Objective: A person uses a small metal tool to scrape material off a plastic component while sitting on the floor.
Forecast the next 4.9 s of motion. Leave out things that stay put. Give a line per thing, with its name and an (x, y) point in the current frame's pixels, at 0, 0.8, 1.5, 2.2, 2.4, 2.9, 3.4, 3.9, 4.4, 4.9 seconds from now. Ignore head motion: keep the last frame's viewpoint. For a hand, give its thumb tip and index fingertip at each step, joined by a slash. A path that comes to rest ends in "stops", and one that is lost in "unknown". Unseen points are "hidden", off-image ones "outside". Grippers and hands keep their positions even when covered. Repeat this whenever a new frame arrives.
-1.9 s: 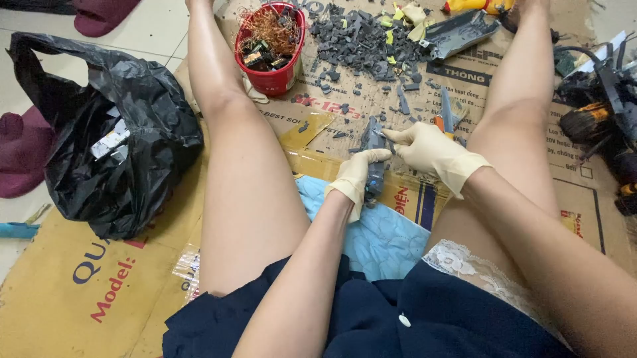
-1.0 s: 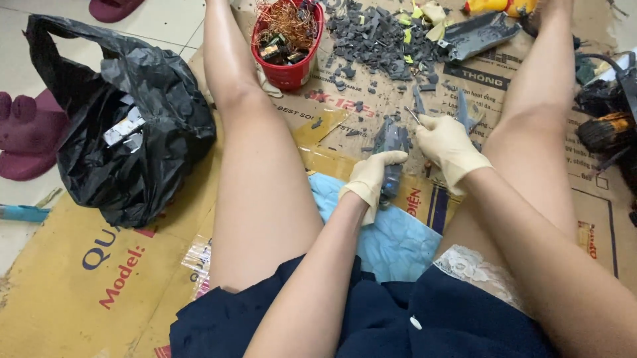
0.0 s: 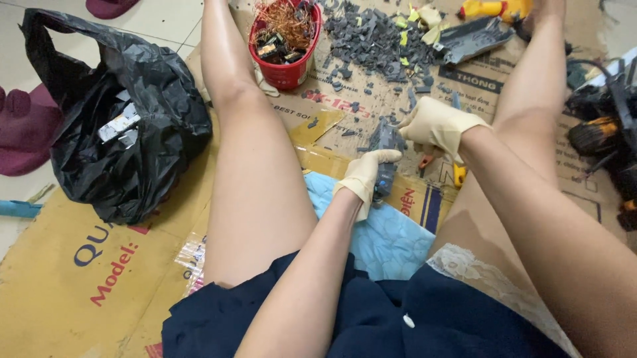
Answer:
gray resin-coated circuit board: (385, 158) (383, 160) (384, 160) (380, 160) (383, 165) (381, 164) (382, 164) (386, 170) (390, 159) (390, 183)
small screwdriver with orange-brown handle: (416, 124) (416, 105) (397, 110) (391, 110) (388, 112) (389, 115) (382, 113) (355, 97) (400, 92) (323, 157)
left hand: (406, 156)/(386, 163) (406, 162)/(387, 167) (408, 160)/(388, 164) (403, 160)/(384, 163) (402, 162)/(383, 165) (406, 162)/(384, 165) (402, 162)/(382, 166) (418, 170)/(395, 173) (408, 166)/(391, 178) (383, 171)/(376, 175)
right hand: (406, 128)/(403, 123) (393, 112)/(398, 115) (384, 125)/(393, 125) (384, 124)/(386, 119) (384, 121)/(391, 120) (384, 122)/(390, 122) (387, 121)/(391, 123) (361, 112)/(362, 109) (383, 118)/(379, 109) (333, 187)/(334, 177)

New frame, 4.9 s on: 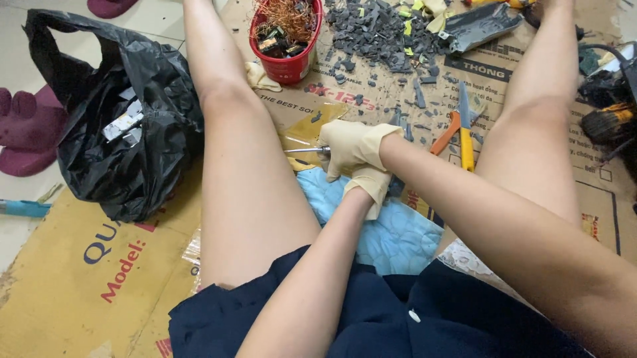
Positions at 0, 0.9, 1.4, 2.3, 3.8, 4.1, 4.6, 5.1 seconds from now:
gray resin-coated circuit board: (394, 174) (385, 153) (386, 154) (391, 140) (388, 128) (374, 130) (394, 140) (441, 84)
small screwdriver with orange-brown handle: (323, 149) (429, 119) (410, 123) (450, 98) (434, 103) (445, 123) (441, 100) (474, 114)
left hand: (387, 161)/(380, 165) (409, 150)/(392, 152) (406, 152)/(391, 155) (376, 133)/(400, 152) (384, 129)/(398, 144) (367, 123)/(382, 142) (376, 129)/(396, 153) (377, 62)/(344, 36)
right hand: (335, 179)/(335, 169) (421, 117)/(419, 139) (401, 116)/(399, 132) (434, 99)/(432, 114) (423, 97)/(417, 116) (430, 123)/(435, 142) (428, 101)/(429, 108) (503, 74)/(491, 87)

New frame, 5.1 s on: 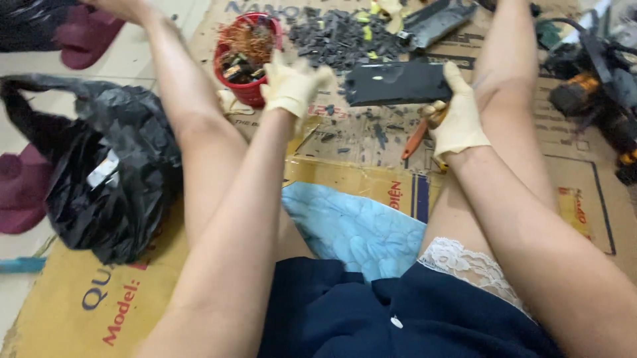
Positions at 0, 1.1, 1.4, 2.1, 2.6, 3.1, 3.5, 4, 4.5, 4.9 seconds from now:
gray resin-coated circuit board: (397, 84) (343, 121) (322, 127) (323, 117) (322, 114) (304, 126) (322, 151) (323, 158) (325, 159) (324, 163)
small screwdriver with orange-brown handle: (434, 107) (412, 117) (387, 122) (387, 124) (381, 123) (368, 129) (394, 134) (373, 150) (374, 165) (366, 196)
left hand: (329, 73)/(297, 53) (349, 83)/(343, 117) (329, 86)/(321, 129) (349, 90)/(326, 120) (345, 95)/(321, 113) (328, 126)/(311, 124) (331, 165)/(326, 158) (322, 160)/(300, 157) (338, 179)/(298, 168) (301, 143)/(296, 146)
right hand: (452, 65)/(444, 79) (389, 94)/(396, 113) (353, 110)/(365, 113) (347, 112)/(366, 114) (343, 119)/(359, 111) (338, 142)/(343, 131) (380, 123)/(373, 139) (365, 132)/(360, 154) (370, 158)/(366, 173) (365, 191)/(357, 202)

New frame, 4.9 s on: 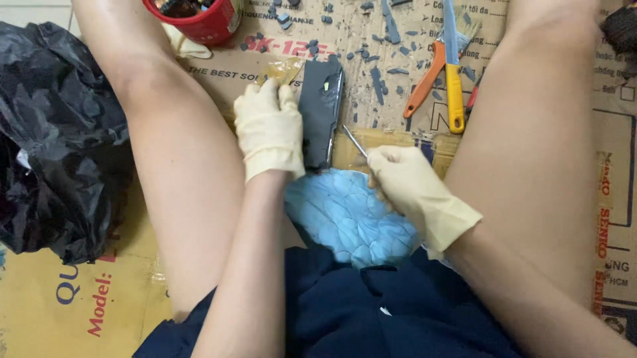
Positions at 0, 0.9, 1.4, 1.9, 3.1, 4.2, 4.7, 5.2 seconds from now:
gray resin-coated circuit board: (320, 113) (321, 109) (321, 109) (319, 107) (317, 110) (309, 99) (367, 75) (367, 82)
small screwdriver with orange-brown handle: (372, 162) (357, 167) (350, 164) (350, 163) (352, 166) (391, 118) (400, 110) (386, 125)
left hand: (287, 88)/(282, 89) (309, 85)/(307, 84) (306, 85)/(305, 82) (306, 85)/(303, 81) (303, 88)/(299, 79) (321, 135)/(300, 129) (347, 107)/(346, 105) (365, 116)/(349, 103)
right hand: (371, 157)/(361, 170) (353, 168)/(351, 155) (346, 168)/(346, 155) (347, 165)/(347, 152) (344, 149)/(340, 155) (381, 109)/(378, 118) (398, 59)/(387, 93) (366, 89)/(371, 105)

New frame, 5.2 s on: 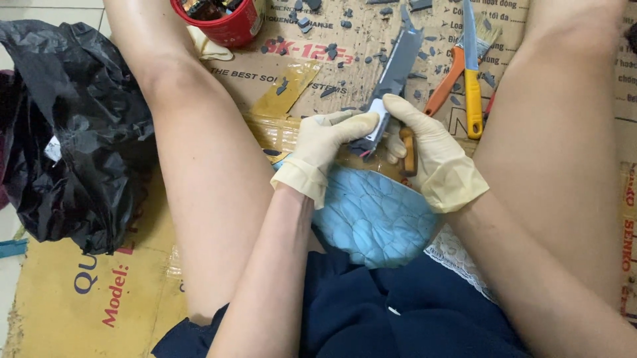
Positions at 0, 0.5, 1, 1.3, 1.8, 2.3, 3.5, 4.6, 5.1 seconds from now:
gray resin-coated circuit board: (388, 92) (398, 93) (404, 87) (396, 86) (391, 86) (386, 102) (362, 104) stops
small screwdriver with orange-brown handle: (407, 134) (415, 130) (418, 127) (416, 131) (412, 133) (413, 132) (418, 139) (407, 143) (418, 124)
left hand: (386, 125)/(369, 111) (361, 99)/(367, 103) (365, 101)/(358, 100) (366, 100)/(359, 101) (378, 97)/(364, 103) (416, 165)/(384, 141) (372, 120)/(344, 134) (377, 122)/(346, 132) (365, 114)/(345, 133)
right hand: (388, 99)/(392, 114) (408, 95)/(406, 102) (411, 88)/(409, 96) (402, 98)/(403, 108) (392, 116)/(396, 115) (388, 116)/(401, 122) (404, 145)/(403, 122) (403, 142)/(399, 125) (415, 128)/(413, 111)

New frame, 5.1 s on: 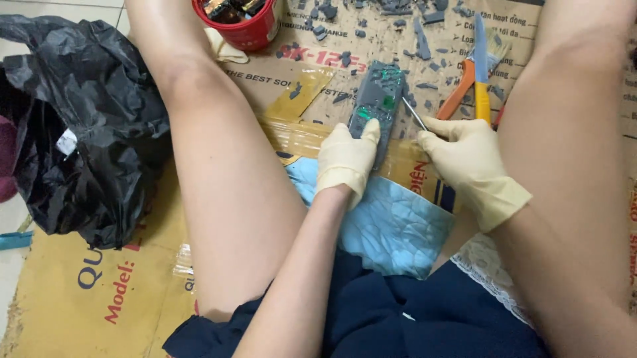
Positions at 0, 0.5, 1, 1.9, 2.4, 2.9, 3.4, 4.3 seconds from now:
small screwdriver with orange-brown handle: (428, 134) (438, 167) (430, 173) (419, 179) (416, 177) (415, 172) (438, 141) (432, 173)
left hand: (377, 123)/(356, 140) (372, 149)/(377, 146) (386, 172)/(361, 151) (388, 168)/(360, 149) (388, 167)/(362, 148) (385, 159)/(365, 140) (374, 162)/(367, 143) (374, 163)/(362, 143)
right hand: (426, 137)/(424, 121) (439, 175)/(424, 156) (429, 185)/(414, 169) (413, 185)/(404, 175) (410, 179)/(403, 169) (410, 174)/(407, 163) (436, 139)/(426, 138) (431, 180)/(424, 164)

